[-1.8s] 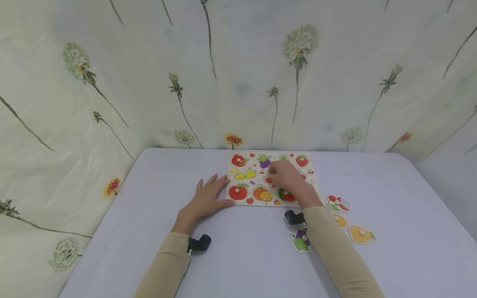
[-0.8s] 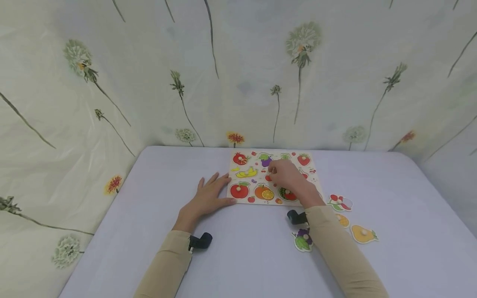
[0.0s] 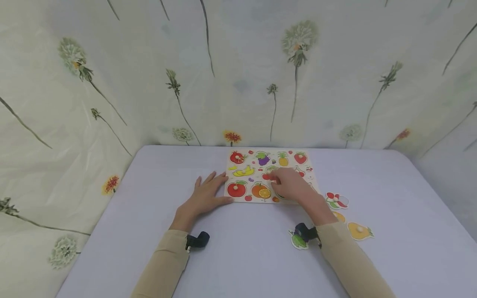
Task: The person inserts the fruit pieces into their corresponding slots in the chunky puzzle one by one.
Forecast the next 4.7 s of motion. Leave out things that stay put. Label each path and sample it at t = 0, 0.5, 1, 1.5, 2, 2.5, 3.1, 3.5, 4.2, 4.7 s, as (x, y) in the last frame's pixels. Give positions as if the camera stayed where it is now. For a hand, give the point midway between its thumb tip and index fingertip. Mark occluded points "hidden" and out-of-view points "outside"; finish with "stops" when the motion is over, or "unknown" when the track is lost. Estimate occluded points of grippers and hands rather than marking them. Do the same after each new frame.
purple grape puzzle piece: (298, 239) (298, 239) (298, 239) (298, 239) (298, 239) (299, 238) (294, 236) (289, 232) (282, 223) (280, 215)
right hand: (277, 181) (282, 190) (287, 202) (295, 217) (305, 231) (306, 232) (300, 231) (298, 229) (291, 223) (286, 214)

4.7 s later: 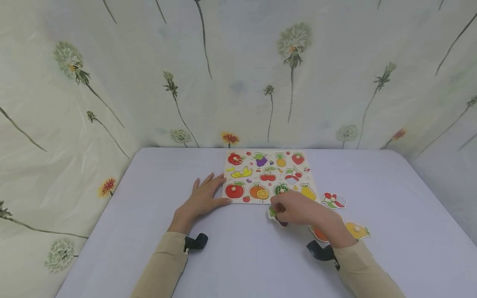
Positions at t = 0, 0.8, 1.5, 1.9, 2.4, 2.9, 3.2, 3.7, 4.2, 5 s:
purple grape puzzle piece: (277, 215) (271, 202) (268, 196) (267, 188) (266, 178) (265, 172) (263, 168) (261, 163) (261, 162) (259, 160)
right hand: (284, 214) (278, 199) (276, 192) (273, 185) (272, 176) (271, 169) (270, 166) (268, 162) (268, 160) (265, 158)

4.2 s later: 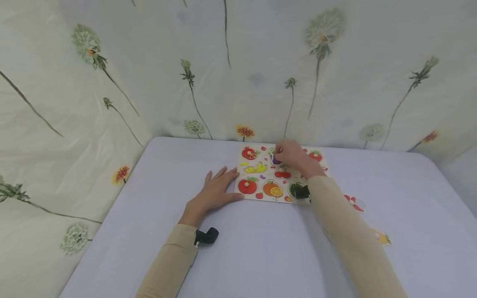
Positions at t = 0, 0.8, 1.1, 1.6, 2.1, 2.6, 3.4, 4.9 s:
right hand: (283, 157) (280, 154) (280, 156) (282, 156) (282, 157) (283, 157) (286, 166) (304, 190)

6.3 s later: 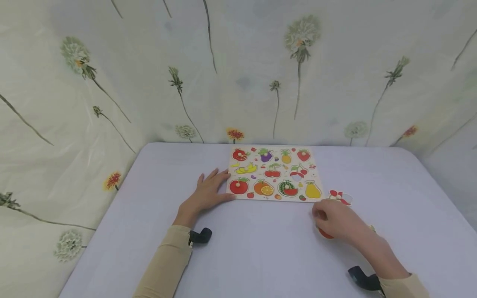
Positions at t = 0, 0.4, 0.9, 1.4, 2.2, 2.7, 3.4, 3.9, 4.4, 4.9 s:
orange fruit puzzle piece: (326, 232) (326, 232) (325, 229) (318, 225) (298, 213) (289, 208) (276, 200) (266, 193) (261, 190) (260, 188)
right hand: (318, 217) (326, 226) (329, 227) (325, 224) (307, 212) (298, 209) (286, 201) (277, 194) (273, 190) (270, 189)

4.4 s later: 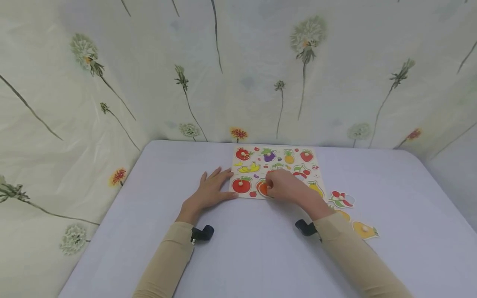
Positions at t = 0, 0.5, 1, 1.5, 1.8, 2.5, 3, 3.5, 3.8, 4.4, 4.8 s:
right hand: (276, 190) (273, 188) (272, 187) (272, 187) (272, 187) (278, 190) (289, 195) (308, 198) (315, 200) (331, 206) (334, 211)

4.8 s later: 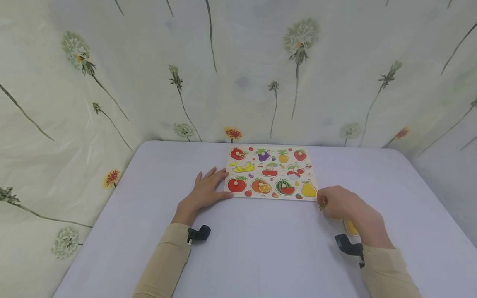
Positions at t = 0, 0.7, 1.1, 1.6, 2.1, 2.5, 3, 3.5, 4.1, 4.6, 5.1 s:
pineapple puzzle piece: (333, 212) (333, 212) (327, 208) (322, 208) (315, 202) (308, 195) (302, 189) (298, 183) (292, 176) (288, 170) (284, 164)
right hand: (327, 208) (335, 211) (335, 212) (330, 211) (321, 202) (315, 196) (308, 189) (303, 182) (298, 176) (295, 168) (292, 164)

